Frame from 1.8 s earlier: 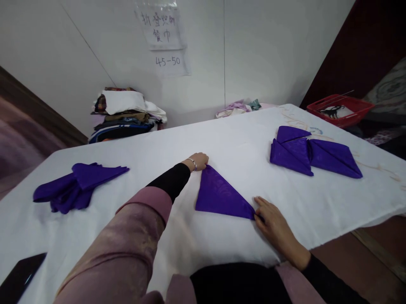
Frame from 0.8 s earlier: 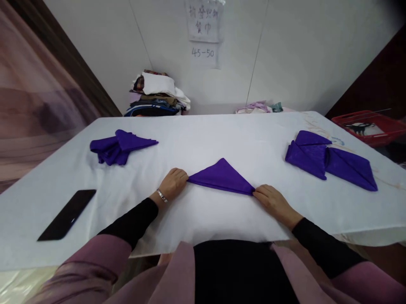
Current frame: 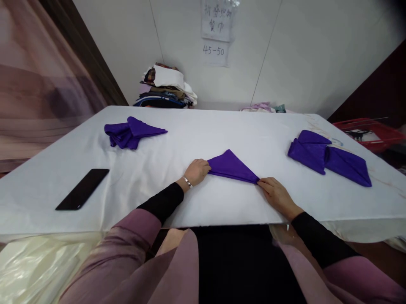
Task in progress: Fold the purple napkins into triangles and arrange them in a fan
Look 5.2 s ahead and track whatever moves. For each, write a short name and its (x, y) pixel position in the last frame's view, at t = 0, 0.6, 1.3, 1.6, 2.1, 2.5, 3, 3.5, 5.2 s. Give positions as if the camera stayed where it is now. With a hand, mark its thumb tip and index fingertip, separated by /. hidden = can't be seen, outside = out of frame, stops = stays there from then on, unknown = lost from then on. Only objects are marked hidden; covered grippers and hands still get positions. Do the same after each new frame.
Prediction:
left hand: (209, 169)/(212, 170) (206, 171)/(210, 170) (206, 171)/(210, 170) (206, 171)/(210, 171) (205, 171)/(209, 171) (196, 169)/(198, 172) (198, 166)/(203, 162) (192, 170)/(200, 169) unknown
right hand: (263, 188)/(255, 184) (278, 186)/(272, 182) (265, 184)/(262, 183) (269, 185)/(264, 185) (224, 185)/(222, 170) (222, 188)/(220, 174) unknown

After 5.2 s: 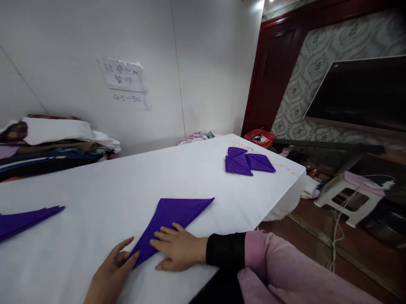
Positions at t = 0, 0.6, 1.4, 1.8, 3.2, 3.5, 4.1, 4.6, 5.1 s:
purple cloth napkin: (170, 217) (165, 229) (165, 238) (166, 234) (167, 229) stops
right hand: (152, 277)/(146, 243) (152, 283)/(144, 258) (171, 229)/(170, 230) (175, 214)/(177, 214) (177, 203)/(171, 197) (180, 204)/(173, 199) (180, 203)/(174, 197) (178, 202)/(173, 205) (178, 202)/(174, 204)

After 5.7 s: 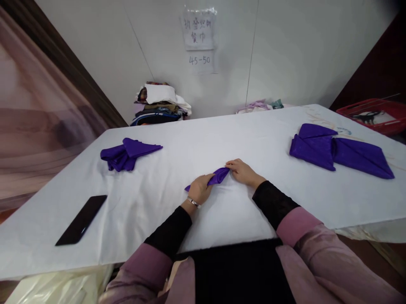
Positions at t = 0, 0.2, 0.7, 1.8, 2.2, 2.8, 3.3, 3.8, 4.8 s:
left hand: (211, 183)/(216, 176) (210, 172)/(211, 172) (210, 172)/(209, 162) (213, 165)/(215, 160) (227, 187)/(224, 172) (215, 191)/(213, 175) (204, 194)/(201, 184) (198, 193)/(200, 189) (221, 182)/(217, 168)
right hand: (232, 171)/(223, 168) (228, 175)/(224, 175) (233, 173)/(239, 180) (235, 174)/(244, 181) (237, 172)/(242, 174) (222, 186)/(221, 170) (225, 186)/(225, 169) stops

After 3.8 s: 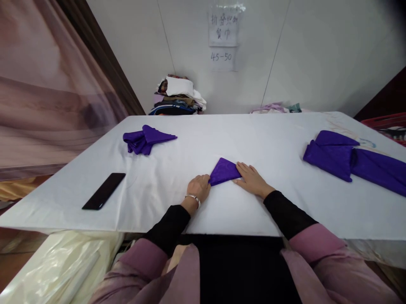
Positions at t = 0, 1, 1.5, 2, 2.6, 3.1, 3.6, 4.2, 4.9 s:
purple cloth napkin: (224, 171) (228, 169) stops
left hand: (207, 184)/(209, 181) (230, 176)/(228, 162) (231, 175)/(228, 162) (224, 175)/(227, 164) (232, 175)/(227, 161) (222, 171)/(223, 164) (231, 170)/(227, 159) (225, 171)/(226, 161) (226, 168)/(224, 158)
right hand: (233, 180)/(235, 165) (232, 178)/(235, 164) (240, 180)/(243, 164) (221, 176)/(224, 156) (234, 180)/(237, 164) (239, 182)/(243, 165) (240, 182)/(243, 165) (221, 172)/(225, 155) (235, 179)/(237, 163)

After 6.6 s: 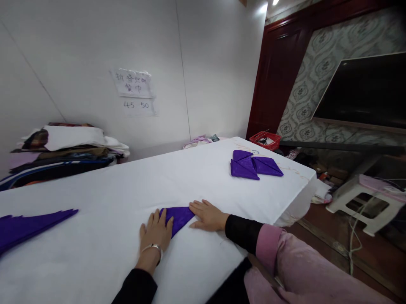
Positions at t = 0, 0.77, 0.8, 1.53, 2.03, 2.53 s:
purple cloth napkin: (174, 220) (171, 218) (171, 217) (172, 221) (178, 231) (187, 229)
left hand: (169, 219)/(164, 210) (168, 220)/(164, 210) (168, 220)/(164, 210) (166, 213)/(158, 209) (179, 221)/(180, 216) (185, 229)/(190, 221)
right hand: (189, 229)/(188, 206) (169, 237)/(169, 212) (171, 237)/(170, 212) (189, 230)/(184, 209) (184, 227)/(179, 201) (191, 224)/(191, 219)

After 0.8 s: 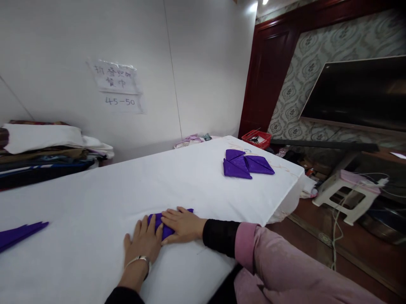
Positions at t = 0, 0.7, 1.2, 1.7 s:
purple cloth napkin: (161, 225) (162, 229) (168, 240) (178, 237)
left hand: (157, 228)/(153, 216) (156, 221)/(146, 216) (169, 230)/(171, 223) (176, 238)/(182, 228)
right hand: (160, 247)/(160, 219) (181, 238)/(176, 215) (175, 235)/(169, 207) (182, 231)/(183, 225)

